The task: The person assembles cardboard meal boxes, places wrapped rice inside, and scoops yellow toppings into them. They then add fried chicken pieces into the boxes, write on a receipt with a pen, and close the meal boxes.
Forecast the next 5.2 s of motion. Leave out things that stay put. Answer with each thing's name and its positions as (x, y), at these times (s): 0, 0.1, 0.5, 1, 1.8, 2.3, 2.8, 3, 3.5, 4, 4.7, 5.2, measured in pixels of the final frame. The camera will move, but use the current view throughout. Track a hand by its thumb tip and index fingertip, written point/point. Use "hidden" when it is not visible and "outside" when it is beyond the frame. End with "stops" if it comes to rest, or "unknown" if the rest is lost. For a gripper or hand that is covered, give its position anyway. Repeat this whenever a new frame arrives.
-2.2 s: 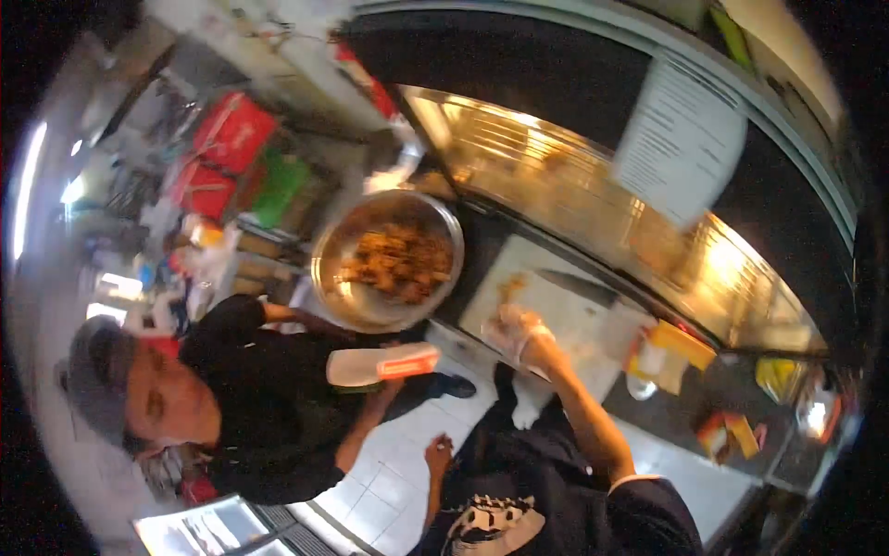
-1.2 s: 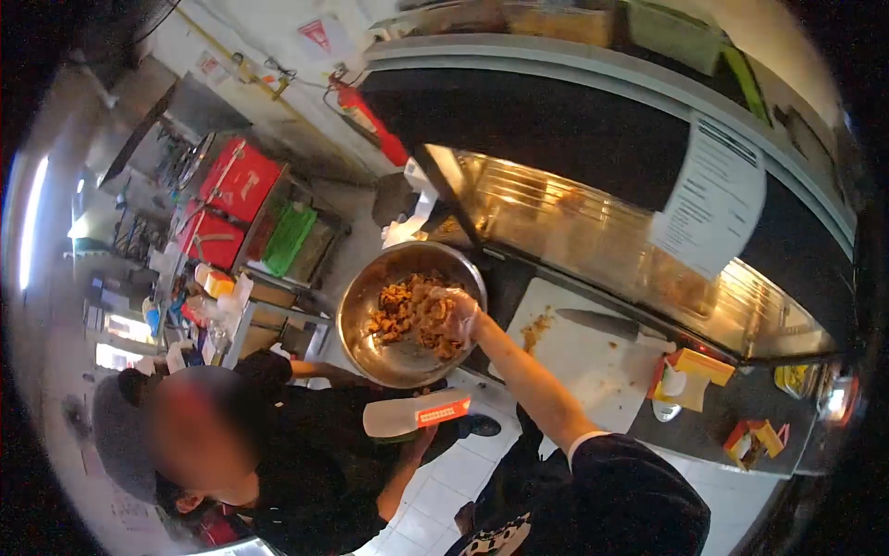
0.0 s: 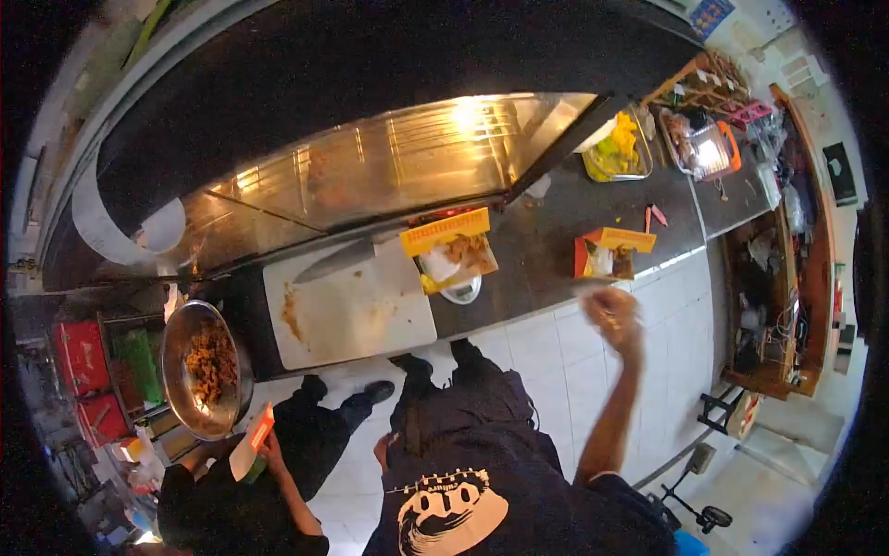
yellow cardboard meal box: (451, 252) (451, 252) (451, 252) (451, 252) (451, 252) (451, 252) (451, 252) (449, 249) (552, 262) (589, 238) stops
handful of fried chicken pieces: (600, 306) (534, 281) (492, 258) (468, 256) (468, 256) (468, 256) hidden hidden hidden hidden hidden hidden
left hand: (347, 423)/(348, 418) (362, 423)/(362, 419) (366, 424)/(366, 422) (338, 424)/(339, 421) (306, 427)/(307, 424) (376, 423)/(376, 418) (395, 335)/(396, 331) (423, 284)/(422, 280) (521, 282)/(520, 280) (571, 316)/(577, 304) (613, 394)/(584, 374) (545, 373)/(532, 362)
right hand: (584, 304)/(588, 303) (526, 283)/(531, 270) (485, 261)/(501, 238) (469, 268)/(475, 253) (536, 329)/(544, 319) (518, 337)/(527, 324) (503, 264)/(515, 262) (489, 267)/(494, 273) (567, 286)/(580, 278) (610, 272)/(617, 262) (578, 337)/(559, 317) (567, 267)/(530, 232)

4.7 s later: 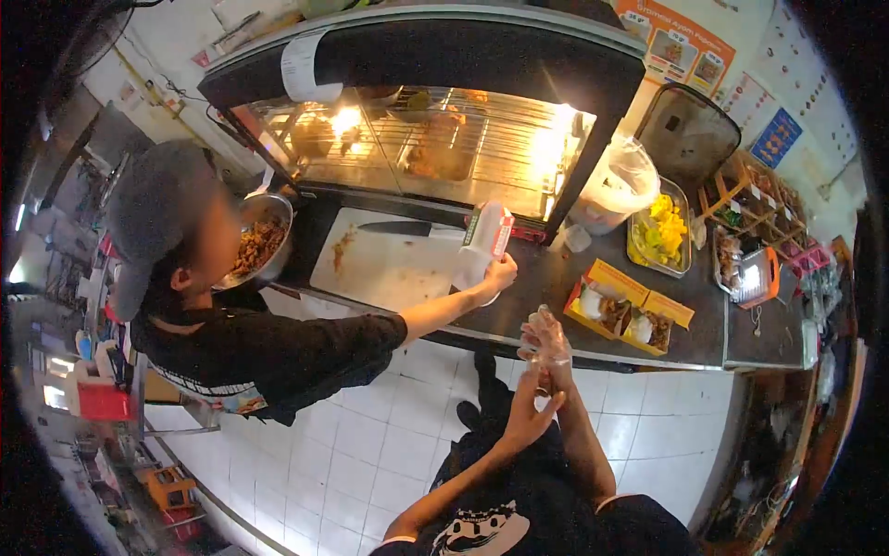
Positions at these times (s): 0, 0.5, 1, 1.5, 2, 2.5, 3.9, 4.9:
handful of fried chicken pieces: hidden hidden hidden hidden hidden hidden (257, 225) (261, 204)
left hand: (564, 396)/(544, 362) (508, 344)/(502, 330) (388, 439)/(396, 440) (503, 266)/(502, 262) (493, 255)/(500, 249) (465, 311)/(476, 307) (388, 434)/(395, 436) (328, 396)/(335, 390)
right hand: (550, 324)/(543, 312) (545, 220)/(533, 205) (294, 202)/(297, 191) (310, 219)/(312, 217) (370, 246)/(370, 230) (485, 319)/(490, 318) (260, 218)/(261, 209) (258, 206)/(251, 198)

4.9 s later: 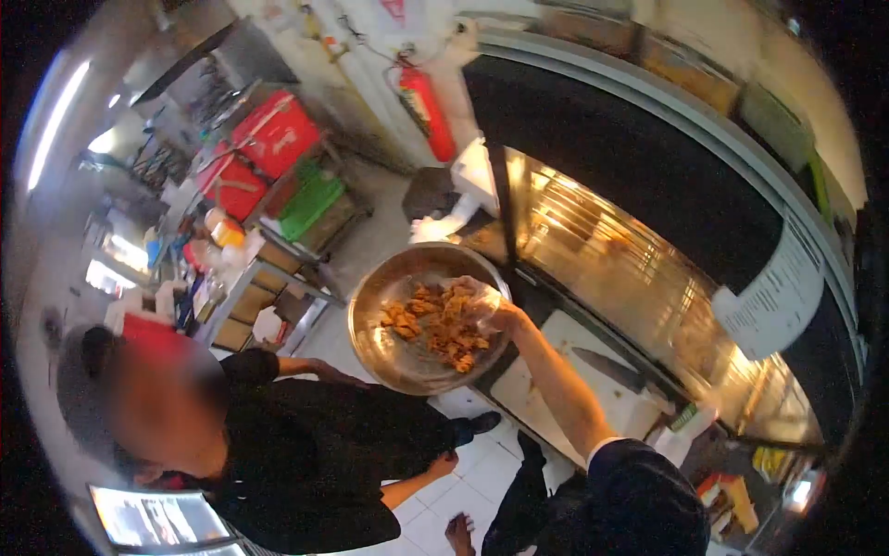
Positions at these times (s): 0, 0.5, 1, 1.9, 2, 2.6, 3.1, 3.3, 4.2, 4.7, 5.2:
white carton with red and green lid: (683, 434) (683, 434) (683, 434) (684, 429) (683, 432) (640, 430) (658, 437) stops
handful of fried chicken pieces: (463, 306) (676, 452) (680, 461) (669, 453) stops
left hand: (451, 508)/(461, 505) (633, 433)/(643, 422) (649, 452)/(647, 432) (663, 469)/(670, 445) (660, 470)/(670, 450) (646, 480)/(661, 459) (648, 490)/(665, 473) (604, 486)/(610, 474) (467, 411)/(455, 402) (442, 388)/(440, 382) (445, 390)/(446, 388)
right hand: (462, 318)/(452, 295) (669, 458)/(681, 436) (676, 473)/(684, 452) (664, 463)/(673, 452) (666, 462)/(673, 453) (669, 457)/(678, 453) (678, 460)/(679, 460) (700, 461)/(703, 459) (475, 336)/(467, 308) (439, 377)/(448, 355) (450, 368)/(432, 360)

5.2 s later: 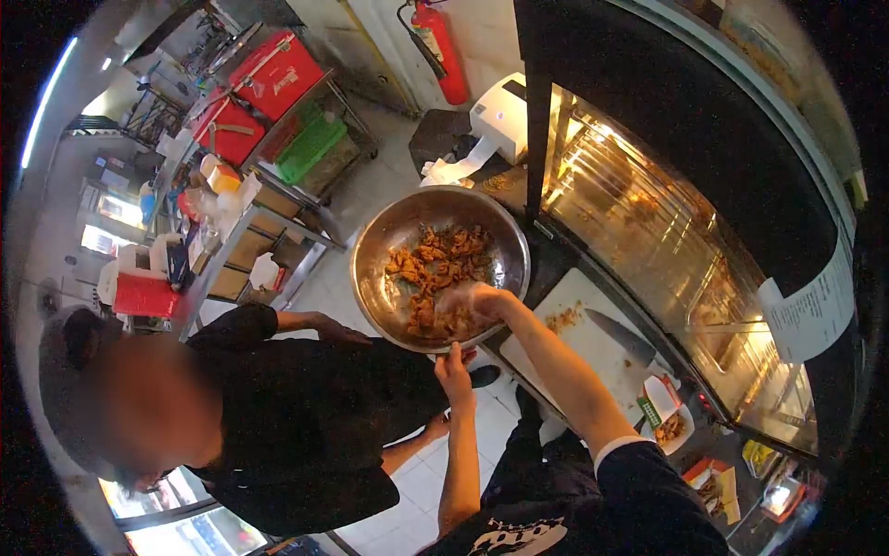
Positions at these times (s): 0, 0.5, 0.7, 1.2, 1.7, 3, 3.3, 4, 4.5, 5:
handful of fried chicken pieces: (444, 311) (454, 297) (537, 329) (705, 447) (741, 464) hidden hidden hidden hidden hidden
left hand: (455, 346)/(457, 343) (455, 372)/(465, 370) (475, 384)/(486, 386) (601, 428)/(604, 429) (587, 455)/(590, 455) (576, 453)/(581, 451) (581, 450)/(585, 448) (587, 463)/(589, 463) (542, 481)/(539, 474) (541, 468)/(537, 457)
right hand: (461, 321)/(441, 311) (456, 278)/(436, 278) (556, 339)/(525, 311) (700, 437)/(706, 433) (739, 461)/(741, 450) (738, 459)/(746, 447) (737, 459)/(747, 448) (669, 441)/(665, 439) (471, 302)/(469, 299) (458, 284)/(461, 281)

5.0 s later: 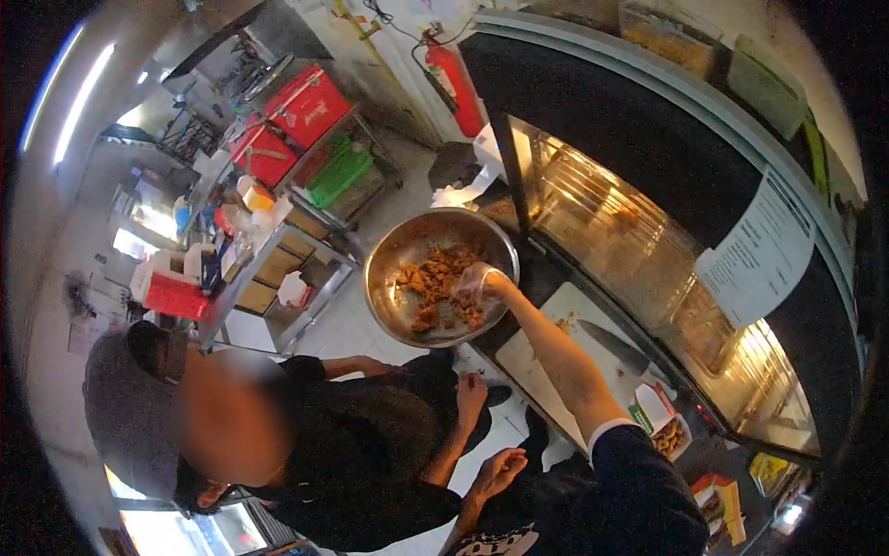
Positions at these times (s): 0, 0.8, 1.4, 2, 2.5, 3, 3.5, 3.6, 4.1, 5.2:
white carton with red and green lid: (661, 423) (661, 423) (661, 423) (661, 423) (660, 426) (690, 474) stops
handful of fried chicken pieces: (460, 288) (445, 305) (675, 462) (676, 451) hidden hidden hidden hidden hidden hidden
left hand: (525, 461)/(523, 452) (516, 471)/(512, 460) (586, 469)/(585, 458) (603, 502)/(600, 493) (643, 436)/(640, 429) (682, 468)/(684, 457) (673, 510)/(678, 502) (660, 492)/(669, 486) (631, 404)/(619, 392) (692, 551)/(689, 545)
right hand: (458, 287)/(463, 285) (446, 316)/(446, 305) (671, 465)/(687, 457) (711, 523)/(722, 514) (671, 454)/(668, 454) (660, 505)/(650, 503) (671, 495)/(672, 485) (669, 485)/(666, 475) (673, 528)/(676, 518) (734, 539)/(739, 533)

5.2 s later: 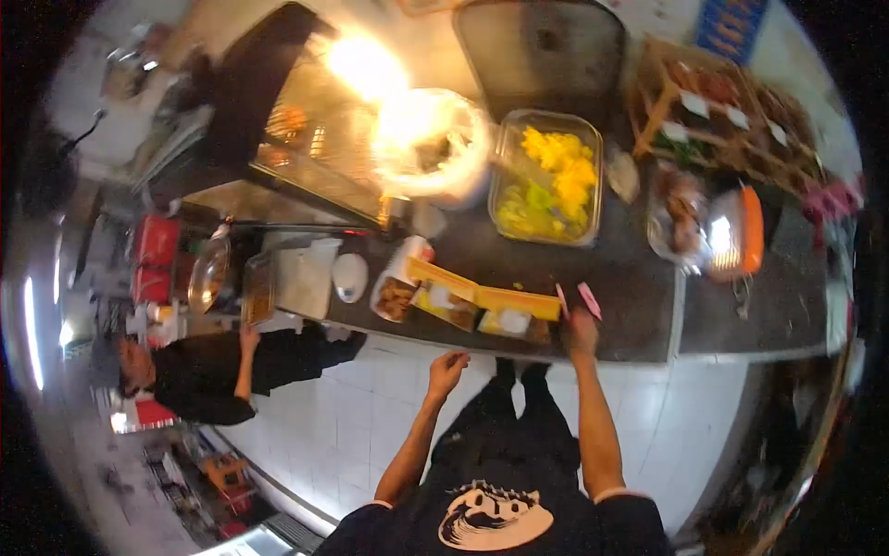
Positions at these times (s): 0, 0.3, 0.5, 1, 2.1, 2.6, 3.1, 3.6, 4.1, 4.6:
paper receipt: (155, 201) (155, 201) (155, 201) (147, 216) (635, 314) (630, 314) (627, 311) (630, 319) stops
pink pen: (561, 299) (632, 340) (646, 359) (625, 405) (663, 338) (653, 339) (637, 346) (679, 313) (669, 218) (674, 264)
small plastic sauce packet: hidden hidden hidden hidden hidden hidden hidden hidden (671, 199) (650, 277)
left hand: (465, 356)/(465, 351) (244, 284)/(240, 278) (161, 237)/(163, 229) (209, 214)/(201, 203) (637, 328)/(636, 306) (629, 342)/(622, 304) (626, 341)/(620, 303) (632, 342)/(622, 302) (633, 342)/(623, 301) (628, 346)/(615, 305)
right hand: (573, 318)/(573, 306) (624, 336)/(621, 345) (639, 358)/(630, 365) (609, 412)/(603, 412) (664, 339)/(667, 342) (645, 328)/(646, 322) (632, 329)/(632, 324) (669, 302)/(668, 294) (668, 221)/(667, 215) (657, 275)/(659, 272)

